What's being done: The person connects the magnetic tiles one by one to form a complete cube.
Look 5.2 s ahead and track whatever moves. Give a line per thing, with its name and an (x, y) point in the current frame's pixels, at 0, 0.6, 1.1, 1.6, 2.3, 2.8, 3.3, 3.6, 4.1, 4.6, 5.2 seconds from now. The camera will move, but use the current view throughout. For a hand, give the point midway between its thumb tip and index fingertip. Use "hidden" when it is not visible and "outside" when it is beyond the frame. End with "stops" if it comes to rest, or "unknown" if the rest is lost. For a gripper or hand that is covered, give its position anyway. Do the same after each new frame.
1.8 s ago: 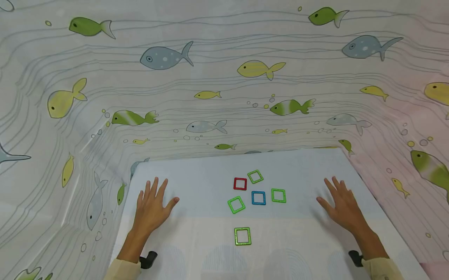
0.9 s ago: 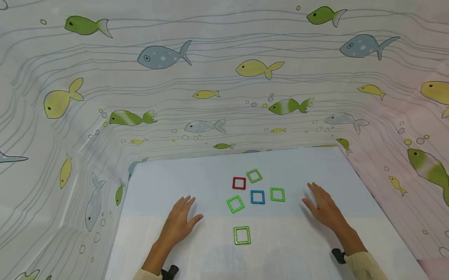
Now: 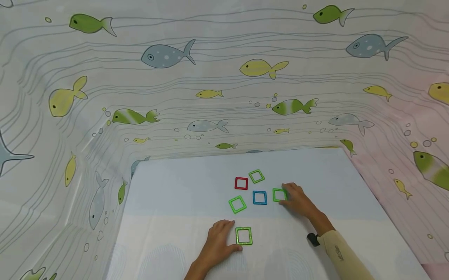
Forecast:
bright green square magnetic tile: (280, 195) (284, 195) (286, 200) (284, 196) (266, 201) (253, 210) (247, 215) (245, 218) stops
right hand: (278, 195) (281, 197) (284, 197) (286, 193) (267, 203) (253, 212) (246, 217) (244, 220) (243, 221) stops

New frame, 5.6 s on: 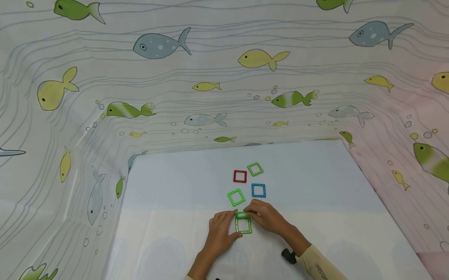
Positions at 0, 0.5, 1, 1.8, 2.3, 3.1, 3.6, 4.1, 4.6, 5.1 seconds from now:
blue square magnetic tile: (258, 190) (258, 190) (258, 190) (258, 190) (258, 190) (258, 190) (259, 189) (263, 189) (265, 192) (261, 201)
right hand: (241, 216) (241, 216) (239, 217) (252, 200) (259, 190) (257, 190) (257, 191) (264, 189) (266, 198) (262, 209)

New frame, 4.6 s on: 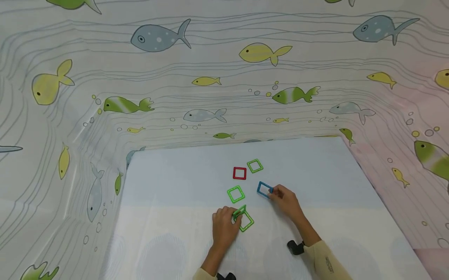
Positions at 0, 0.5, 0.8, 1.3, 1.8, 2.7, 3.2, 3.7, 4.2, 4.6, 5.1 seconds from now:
bright green square magnetic tile: (239, 212) (239, 212) (239, 212) (239, 212) (239, 212) (239, 212) (241, 213) (241, 217) (240, 221) stops
blue square magnetic tile: (265, 190) (261, 198) (256, 204) (252, 209) (250, 211) (249, 210) (252, 210) (250, 211) (249, 214) stops
right hand: (266, 196) (261, 207) (258, 212) (253, 218) (251, 220) (248, 217) (246, 215) (245, 215) (242, 218) stops

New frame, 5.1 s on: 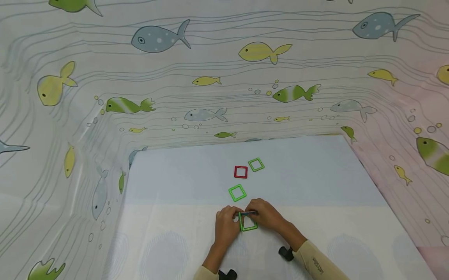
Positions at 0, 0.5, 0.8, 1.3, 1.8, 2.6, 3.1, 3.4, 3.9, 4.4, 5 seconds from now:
lime green square magnetic tile: (248, 222) (249, 221) (248, 222) (248, 222) (248, 222) (245, 220) (246, 220) (247, 220) (246, 219) (245, 213) (245, 213)
blue square magnetic tile: (248, 213) (249, 213) (249, 213) (248, 213) (247, 213) (242, 211) (243, 210) (243, 210) (242, 209) stops
bright green square magnetic tile: (237, 192) (237, 192) (237, 192) (237, 192) (237, 192) (240, 192) (245, 191) (254, 190) (263, 196) (256, 202) (247, 204)
right hand: (243, 216) (243, 216) (243, 216) (251, 209) (240, 192) (235, 194) (241, 192) (252, 192) (261, 202) (255, 209) (247, 208)

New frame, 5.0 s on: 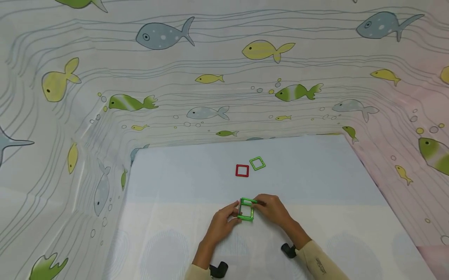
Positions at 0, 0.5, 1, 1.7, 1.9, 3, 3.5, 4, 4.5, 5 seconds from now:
blue square magnetic tile: (240, 208) (240, 207) (240, 207) (241, 208) (240, 208) (240, 208) (239, 209) (240, 211) (241, 214) (244, 216)
lime green square magnetic tile: (257, 163) (257, 163) (257, 163) (257, 163) (257, 163) (257, 163) (257, 163) (258, 163) (260, 165) (266, 178)
right hand: (248, 207) (248, 207) (247, 205) (247, 205) (247, 205) (253, 198) (259, 173) (256, 167) (261, 164) (268, 178)

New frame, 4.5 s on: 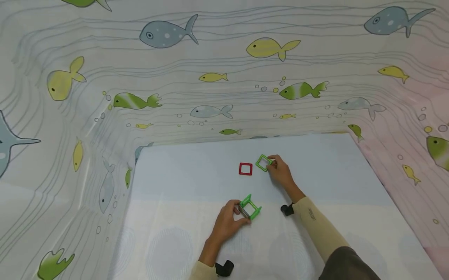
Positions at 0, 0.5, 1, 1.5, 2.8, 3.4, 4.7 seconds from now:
blue square magnetic tile: (244, 212) (247, 214) (249, 214) (251, 214) (252, 215) (254, 217) (251, 214)
lime green square magnetic tile: (264, 163) (269, 176) (264, 190) (257, 195) (255, 200) (253, 202) (250, 200)
right hand: (265, 162) (272, 177) (266, 194) (260, 198) (258, 201) (256, 204) (250, 175)

